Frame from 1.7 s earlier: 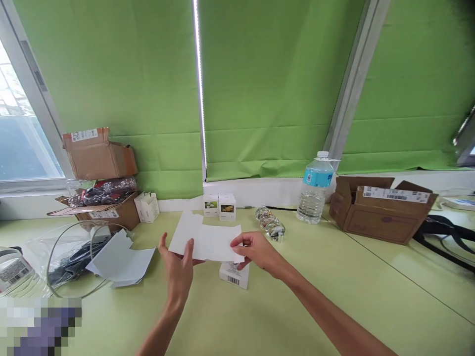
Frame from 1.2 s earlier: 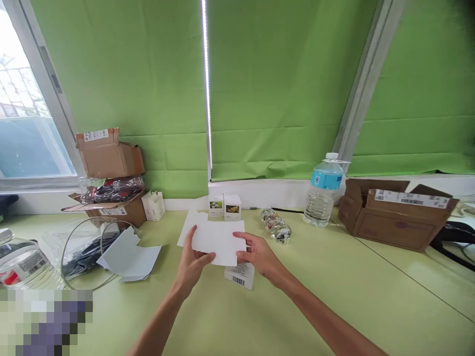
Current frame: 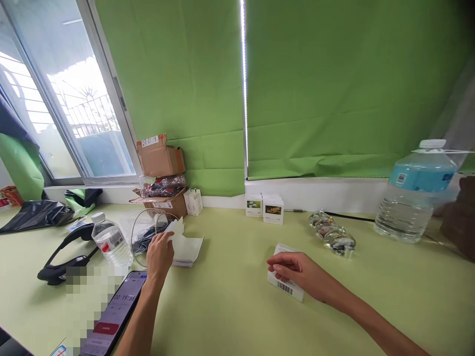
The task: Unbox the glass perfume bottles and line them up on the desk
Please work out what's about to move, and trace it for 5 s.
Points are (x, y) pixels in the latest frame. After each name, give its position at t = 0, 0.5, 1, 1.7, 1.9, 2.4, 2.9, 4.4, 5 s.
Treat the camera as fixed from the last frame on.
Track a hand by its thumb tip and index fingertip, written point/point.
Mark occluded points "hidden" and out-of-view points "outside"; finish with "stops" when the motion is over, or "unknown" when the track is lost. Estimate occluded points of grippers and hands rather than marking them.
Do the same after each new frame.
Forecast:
small white perfume box: (286, 277) (286, 277) (283, 259) (240, 243) (235, 232) (204, 198) (202, 202) stops
small white perfume box: (273, 211) (273, 211) (273, 211) (273, 211) (273, 211) (273, 211) (273, 211) (276, 209) (281, 233)
left hand: (169, 241)/(174, 233) (193, 238)/(193, 231) (243, 268)/(244, 254) (235, 259)/(228, 245) (229, 245)/(232, 239) (213, 209)/(209, 205) (213, 212)/(209, 211) (273, 217)/(279, 208) (279, 238)/(281, 232)
right hand: (275, 266)/(268, 265) (294, 252)/(295, 249) (293, 254)/(291, 254) (279, 264)/(271, 259) (278, 270)/(271, 267) (276, 266)/(270, 269) (275, 266)/(271, 268) (282, 268)/(274, 271) (296, 261)/(286, 251)

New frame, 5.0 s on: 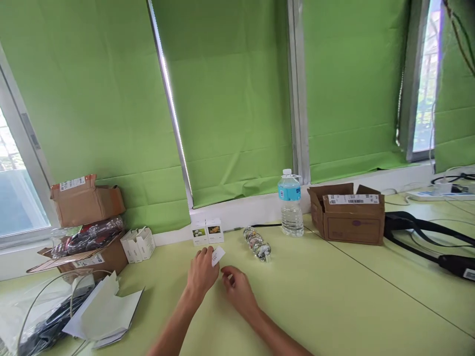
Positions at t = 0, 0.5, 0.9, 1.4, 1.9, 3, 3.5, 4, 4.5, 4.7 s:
small white perfume box: (217, 257) (214, 280) (211, 290) (210, 293) (216, 291) (207, 290) (206, 297) stops
left hand: (213, 263)/(215, 256) (217, 279)/(211, 258) (214, 292)/(203, 268) (217, 297)/(207, 272) (221, 307)/(211, 274) (213, 294)/(201, 270) (197, 286)/(201, 280) (199, 284)/(201, 277) (204, 297)/(199, 287) (203, 295)/(192, 286)
right hand: (226, 281)/(219, 274) (222, 279)/(214, 271) (216, 276)/(215, 293) (212, 280)/(208, 285) (220, 290)/(226, 290) (215, 268)/(217, 282) (218, 268)/(218, 276) (215, 270)/(212, 270) (212, 287)/(207, 284) (215, 283)/(219, 280)

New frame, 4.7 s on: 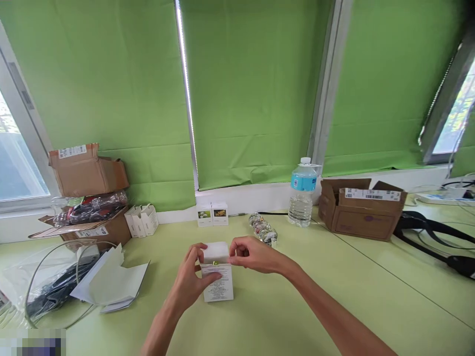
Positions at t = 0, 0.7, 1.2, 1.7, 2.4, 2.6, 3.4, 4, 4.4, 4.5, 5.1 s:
small white perfume box: (217, 278) (221, 277) (220, 272) (224, 273) (226, 276) (226, 274) (222, 269) (208, 252) stops
round glass perfume bottle: (216, 264) (218, 266) (220, 267) (224, 264) (224, 266) (224, 265) (221, 260) (240, 255) (236, 275) (236, 277) (234, 282)
gold perfume cap: (215, 263) (220, 264) (223, 265) hidden hidden hidden (234, 258) (253, 241) (246, 250) (245, 252) (235, 266)
left hand: (216, 274)/(204, 265) (222, 274)/(209, 259) (221, 291)/(224, 271) (209, 283)/(217, 266) (206, 283)/(217, 266) (207, 283)/(218, 266) (207, 277)/(214, 262) (207, 267)/(201, 254) (210, 264)/(201, 246) (207, 259)/(194, 242) (234, 286)/(231, 273)
right hand: (230, 263)/(232, 261) (226, 253)/(228, 265) (230, 263)/(231, 265) (231, 268)/(230, 272) (231, 272)/(232, 277) (228, 272)/(229, 277) (232, 265)/(233, 270) (254, 247)/(256, 255) (247, 264)/(249, 266) (244, 266)/(246, 266) (237, 267)/(241, 270)

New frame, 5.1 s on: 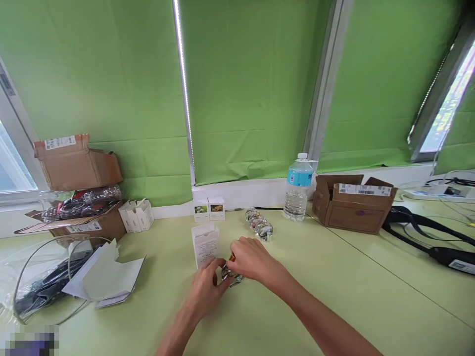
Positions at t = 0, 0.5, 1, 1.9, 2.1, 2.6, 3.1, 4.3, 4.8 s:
round glass perfume bottle: (232, 275) (224, 267) (223, 266) (222, 268) (222, 267) (225, 266) (225, 266) (275, 235) (280, 237)
gold perfume cap: (232, 259) (240, 250) (239, 265) (242, 268) stops
small gold spray nozzle: hidden (222, 254) (223, 254) (223, 240) (223, 237) (242, 260) stops
left hand: (231, 278)/(228, 266) (222, 271)/(222, 259) (223, 270)/(221, 259) (223, 272)/(223, 261) (223, 273)/(224, 262) (224, 272)/(223, 261) (224, 273)/(223, 262) (228, 267)/(226, 269) (229, 271)/(227, 272)
right hand: (234, 260)/(239, 263) (242, 258)/(238, 251) (246, 272)/(239, 266) (222, 255)/(224, 261) (226, 238)/(224, 243) (246, 262)/(242, 257) (245, 267)/(240, 259) (273, 240)/(272, 237) (281, 243)/(274, 238)

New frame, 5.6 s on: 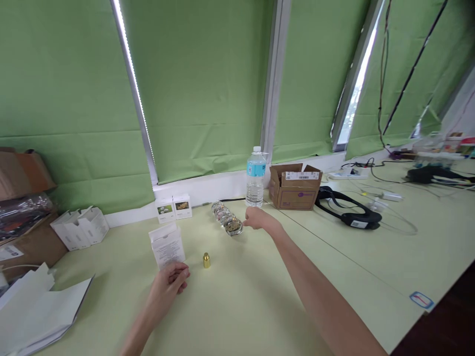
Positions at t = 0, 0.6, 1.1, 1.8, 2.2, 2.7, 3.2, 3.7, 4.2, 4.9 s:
small white perfume box: (168, 246) (168, 246) (168, 246) (168, 246) (168, 246) (168, 246) (168, 246) (168, 246) (188, 257) (192, 266)
gold perfume cap: (206, 262) (205, 263) (217, 252) (232, 239) stops
white folded card insert: hidden hidden hidden hidden hidden hidden hidden hidden (190, 236) (204, 227)
left hand: (191, 270)/(189, 272) (191, 270)/(189, 272) (190, 270)/(189, 272) (191, 272)/(188, 272) (190, 272)/(188, 273) (190, 272)/(188, 273) (190, 271)/(189, 273) (162, 256)/(146, 248) (182, 267)/(185, 254) (186, 269)/(190, 255)
right hand: (242, 227)/(245, 227) (212, 261)/(207, 262) (239, 232)/(231, 232) (236, 232)/(231, 232) (250, 235)/(245, 236) (245, 240)/(239, 240) (246, 238)/(246, 244) (235, 239)/(243, 245) (206, 242)/(202, 228) (222, 213)/(223, 220)

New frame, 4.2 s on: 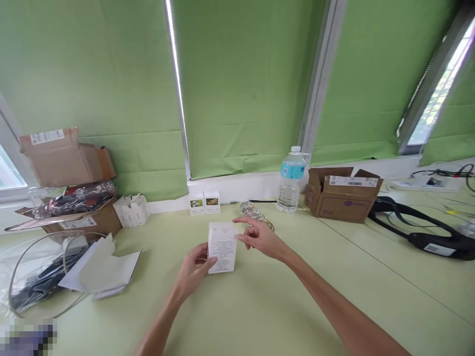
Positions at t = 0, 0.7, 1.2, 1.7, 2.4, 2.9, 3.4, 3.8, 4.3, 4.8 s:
small white perfume box: (222, 249) (227, 257) (218, 254) (208, 261) (208, 261) (208, 261) (208, 261) (208, 261) (208, 261) (210, 252)
white folded card insert: (223, 230) (239, 223) (239, 228) (214, 247) (203, 236) (155, 225) (101, 257) (101, 268) (106, 270) (106, 270)
left hand: (216, 257)/(218, 246) (221, 259)/(223, 248) (223, 262)/(208, 232) (200, 244)/(200, 232) (204, 246)/(193, 231) (160, 239)/(148, 224) (98, 266)/(96, 250) (90, 272)/(96, 257) (110, 265)/(114, 253) (169, 272)/(173, 266)
right hand: (240, 238)/(235, 224) (259, 211)/(258, 218) (253, 215)/(255, 225) (231, 239)/(227, 241) (225, 243)/(224, 227) (221, 252)/(218, 238) (220, 256)/(215, 250) (220, 256)/(217, 249) (222, 251)/(221, 242) (219, 267)/(222, 242)

